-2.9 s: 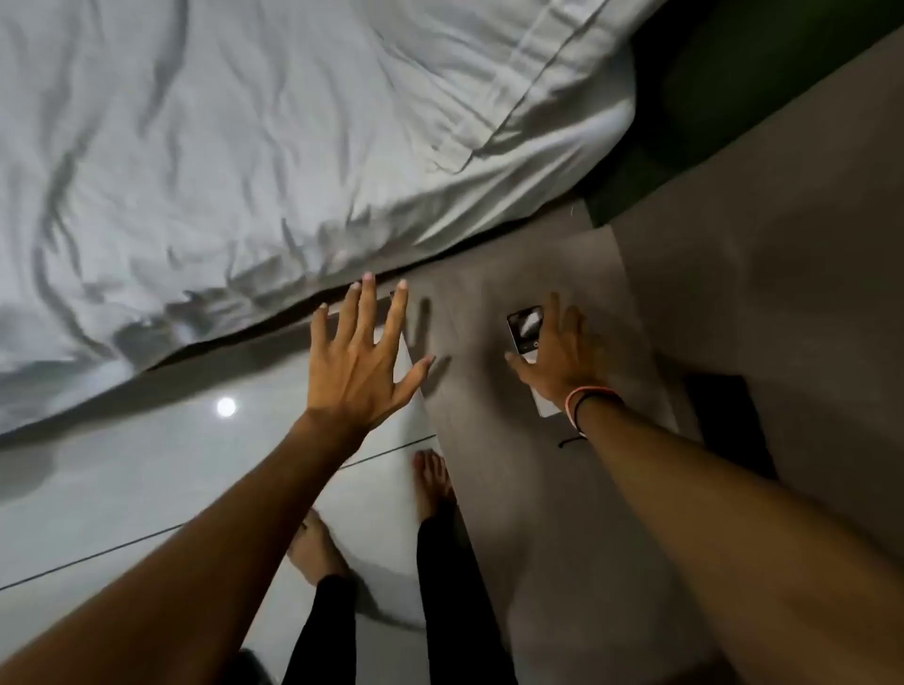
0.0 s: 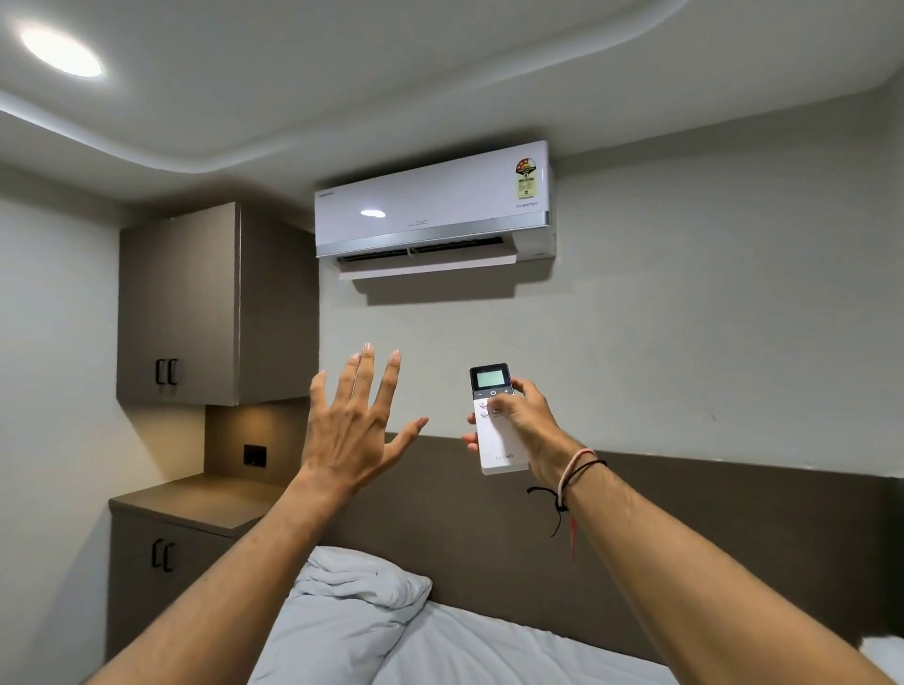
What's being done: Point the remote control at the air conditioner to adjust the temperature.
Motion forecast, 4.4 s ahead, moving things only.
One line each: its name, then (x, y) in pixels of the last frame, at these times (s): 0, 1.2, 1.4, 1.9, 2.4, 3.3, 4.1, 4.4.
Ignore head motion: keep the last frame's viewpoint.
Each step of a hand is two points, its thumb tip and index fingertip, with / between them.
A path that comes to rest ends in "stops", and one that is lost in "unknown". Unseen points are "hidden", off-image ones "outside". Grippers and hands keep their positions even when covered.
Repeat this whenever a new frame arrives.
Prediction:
white air conditioner remote control: (499, 419) (492, 437) (497, 438) (501, 441) (508, 441) (506, 461) stops
left hand: (423, 417)/(390, 363) (414, 431)/(382, 375) (420, 431)/(387, 374) (417, 434)/(385, 376) (417, 435)/(385, 379) (406, 441)/(374, 383) stops
right hand: (491, 410)/(498, 385) (480, 424)/(494, 399) (484, 424)/(498, 399) (488, 430)/(501, 401) (496, 430)/(507, 403) (484, 441)/(493, 435) stops

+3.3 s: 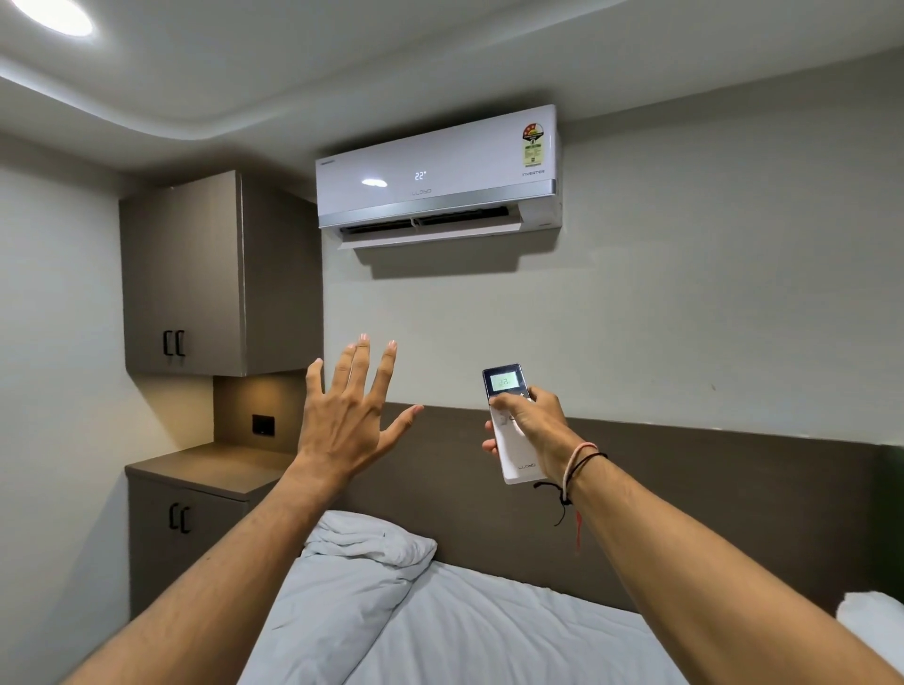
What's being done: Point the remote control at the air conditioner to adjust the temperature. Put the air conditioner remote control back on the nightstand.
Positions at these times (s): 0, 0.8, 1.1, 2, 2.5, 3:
white air conditioner remote control: (513, 424) (510, 425) (516, 425) (677, 478) outside outside
left hand: (418, 403)/(385, 349) (414, 405)/(382, 347) (417, 406)/(385, 349) (558, 471)/(527, 413) outside/(731, 620) outside
right hand: (493, 405)/(501, 399) (488, 404)/(496, 400) (490, 401)/(502, 400) (652, 473)/(687, 436) outside outside

